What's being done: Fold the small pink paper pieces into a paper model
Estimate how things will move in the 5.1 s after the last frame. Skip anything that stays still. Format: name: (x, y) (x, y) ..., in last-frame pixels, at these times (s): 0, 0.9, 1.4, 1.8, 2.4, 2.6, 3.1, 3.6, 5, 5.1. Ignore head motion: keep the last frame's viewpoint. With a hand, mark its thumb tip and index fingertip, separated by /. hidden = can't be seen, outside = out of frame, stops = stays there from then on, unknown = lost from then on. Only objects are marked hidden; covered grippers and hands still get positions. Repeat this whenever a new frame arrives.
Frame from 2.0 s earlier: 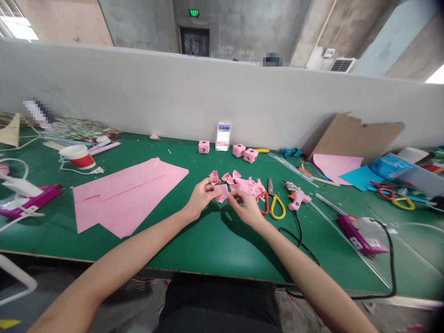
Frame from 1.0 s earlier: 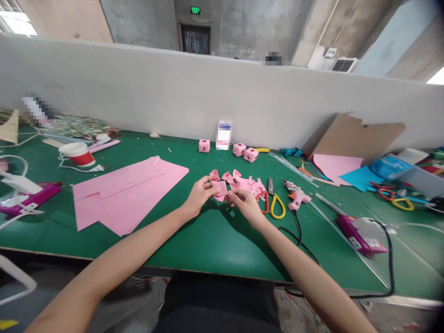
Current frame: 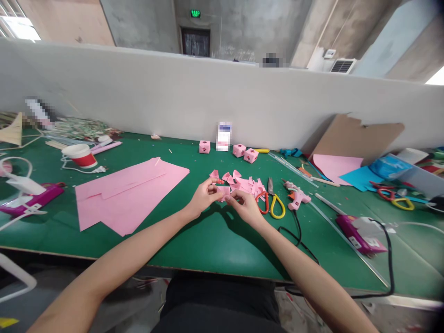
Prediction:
right hand: (226, 196)/(227, 203) (232, 191)/(230, 196) (234, 190)/(233, 197) (237, 188)/(233, 194) (235, 189)/(234, 196) (232, 191)/(232, 197) (231, 192)/(233, 199) (234, 188)/(237, 197) (232, 194)/(231, 187) (233, 194)/(230, 187)

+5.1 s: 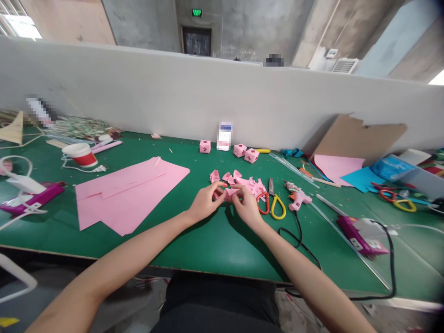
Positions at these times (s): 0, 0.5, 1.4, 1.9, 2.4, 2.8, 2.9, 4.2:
left hand: (227, 195)/(228, 187) (226, 192)/(225, 185) (226, 191)/(220, 183) (227, 192)/(220, 182) (226, 192)/(221, 180) (227, 192)/(222, 183) (226, 191)/(220, 180) (228, 192)/(220, 178)

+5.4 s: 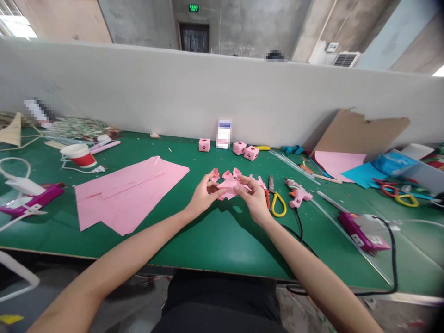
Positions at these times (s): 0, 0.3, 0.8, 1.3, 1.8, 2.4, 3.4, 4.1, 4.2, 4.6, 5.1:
small pink paper piece: (228, 188) (226, 191) (223, 193) (225, 197) stops
left hand: (226, 190)/(218, 175) (224, 188)/(217, 177) (223, 194)/(223, 180) (224, 195)/(225, 182) (224, 193)/(223, 180) (225, 196)/(226, 182) stops
right hand: (236, 188)/(237, 178) (233, 192)/(232, 185) (229, 193)/(226, 191) (231, 191)/(228, 191) (233, 186)/(224, 191) (225, 195)/(225, 193) stops

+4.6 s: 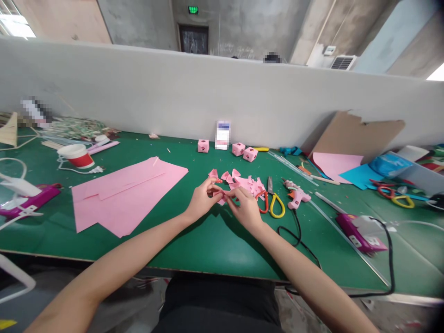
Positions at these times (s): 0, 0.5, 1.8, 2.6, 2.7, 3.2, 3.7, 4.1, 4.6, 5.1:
right hand: (227, 197)/(225, 196) (225, 195)/(227, 195) (227, 198)/(228, 203) (225, 202)/(228, 209) (225, 201)/(229, 209) unknown

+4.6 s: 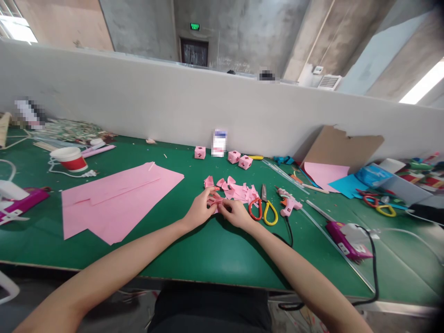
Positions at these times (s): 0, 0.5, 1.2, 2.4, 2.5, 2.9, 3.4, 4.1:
right hand: (218, 205)/(222, 214) (218, 205)/(219, 215) (222, 197)/(221, 201) (220, 201)/(220, 201) (220, 200)/(220, 201) (218, 206)/(219, 210) (219, 205)/(220, 211) (218, 207)/(222, 214)

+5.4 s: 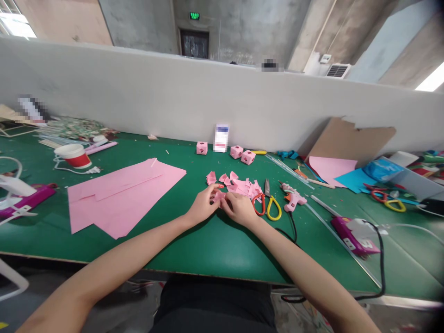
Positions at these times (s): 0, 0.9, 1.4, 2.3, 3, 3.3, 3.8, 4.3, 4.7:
left hand: (222, 199)/(223, 188) (222, 200)/(223, 188) (221, 197)/(218, 187) (222, 199)/(224, 189) (219, 195)/(218, 184) (215, 190)/(213, 180) (220, 198)/(222, 187) stops
right hand: (222, 200)/(225, 205) (224, 197)/(221, 192) (223, 198)/(221, 198) (225, 201)/(224, 202) (227, 196)/(229, 199) (231, 195)/(232, 197) (223, 200)/(223, 204) (224, 199)/(224, 201) (223, 196)/(221, 196)

